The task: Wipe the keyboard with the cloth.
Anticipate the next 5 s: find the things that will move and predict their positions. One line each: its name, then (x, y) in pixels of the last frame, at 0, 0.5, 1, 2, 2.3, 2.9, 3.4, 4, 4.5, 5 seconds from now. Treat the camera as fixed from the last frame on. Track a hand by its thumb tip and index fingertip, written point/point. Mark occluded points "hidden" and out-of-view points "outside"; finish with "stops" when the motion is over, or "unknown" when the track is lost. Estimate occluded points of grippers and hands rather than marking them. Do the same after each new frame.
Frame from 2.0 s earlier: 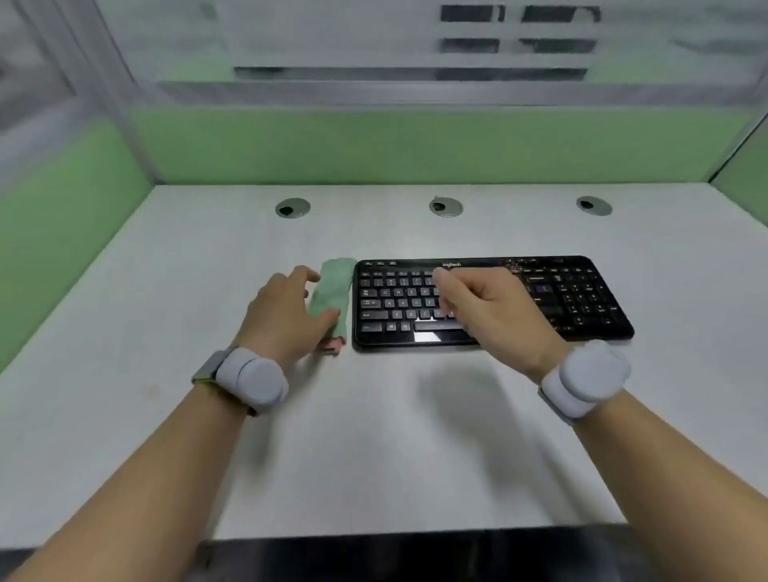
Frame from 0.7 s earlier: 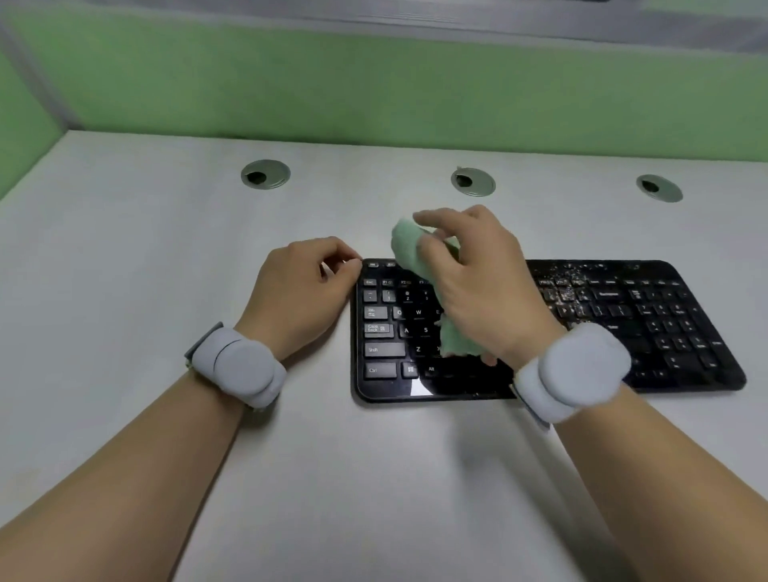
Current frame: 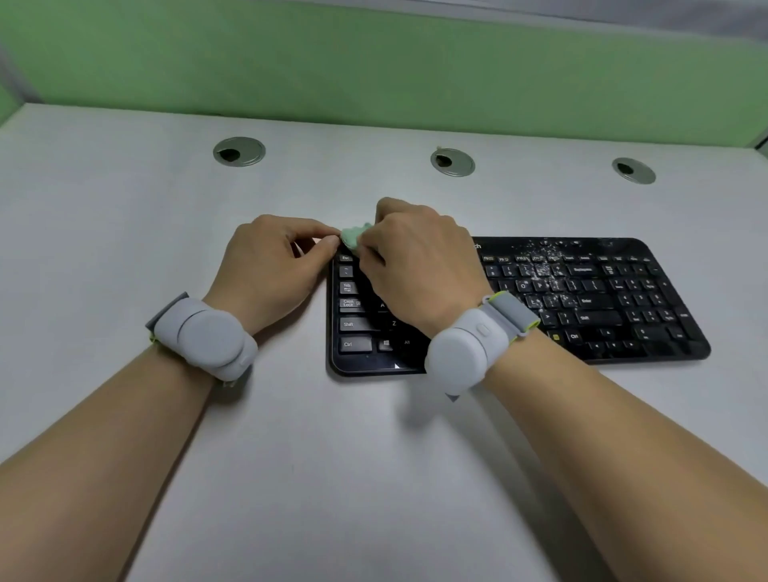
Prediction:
green and pink cloth: (358, 236) (450, 235) (385, 244) (378, 246) (379, 255) (379, 274) (432, 232) (356, 320) (355, 337) (415, 315)
left hand: (333, 236)/(344, 240) (335, 239)/(344, 241) (335, 237)/(344, 239) (335, 236)/(342, 238) (334, 236)/(341, 239) (334, 238)/(343, 240) (335, 236)/(342, 239) (335, 236)/(342, 238) (340, 238)/(345, 239) (399, 293)/(412, 273)
right hand: (363, 235)/(379, 249) (451, 225)/(468, 251) (395, 242)/(403, 262) (381, 233)/(400, 241) (379, 248)/(392, 253) (376, 277)/(392, 273) (433, 230)/(449, 237) (348, 327)/(368, 327) (358, 348)/(372, 348) (425, 319)/(420, 325)

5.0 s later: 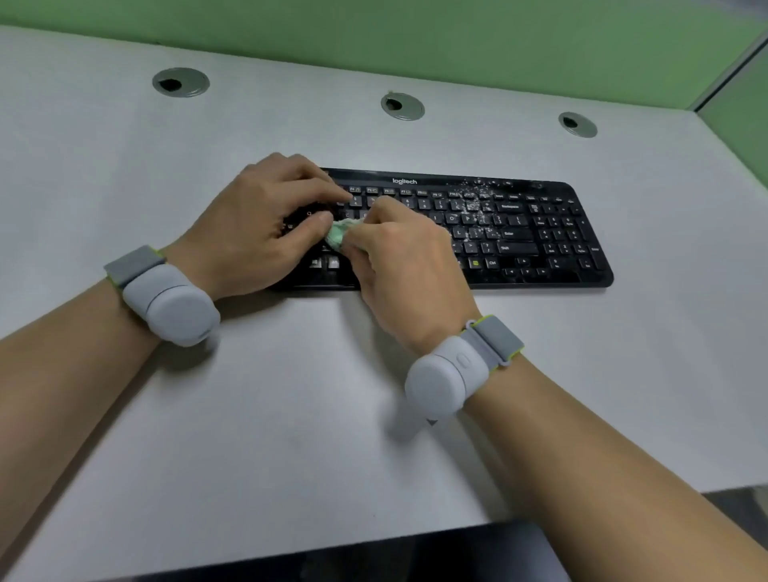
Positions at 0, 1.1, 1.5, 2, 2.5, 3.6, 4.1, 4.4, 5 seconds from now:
green and pink cloth: (340, 234) (414, 240) (417, 239) (413, 191) (395, 213) (455, 187) (473, 208) (403, 221) (537, 236)
left hand: (326, 214)/(344, 200) (377, 285)/(358, 229) (382, 285)/(361, 228) (373, 271)/(355, 220) stops
right hand: (348, 237)/(346, 246) (432, 277)/(403, 225) (434, 273)/(404, 221) (468, 199)/(415, 180) (440, 252)/(372, 218) (503, 245)/(446, 188) (511, 251)/(459, 210) (420, 255)/(389, 223) (561, 261)/(529, 226)

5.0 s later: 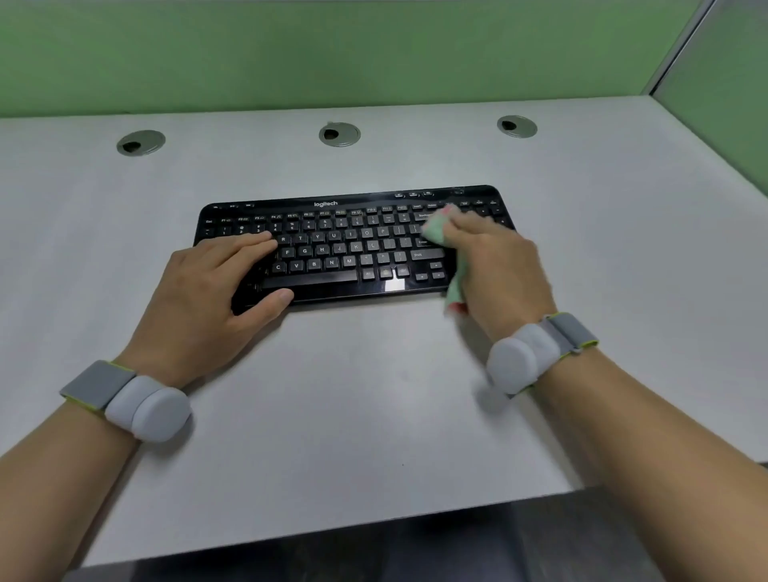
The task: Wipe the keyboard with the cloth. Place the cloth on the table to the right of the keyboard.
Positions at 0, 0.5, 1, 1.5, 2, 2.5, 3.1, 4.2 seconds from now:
green and pink cloth: (446, 240) (339, 237) (353, 211) (470, 186) (310, 222) (473, 205) (328, 233) (545, 208)
right hand: (471, 261)/(439, 231) (358, 265)/(329, 233) (387, 223)/(360, 201) (504, 210)/(483, 201) (332, 228)/(316, 221) (499, 237)/(471, 213) (355, 269)/(333, 240) (572, 201)/(549, 178)

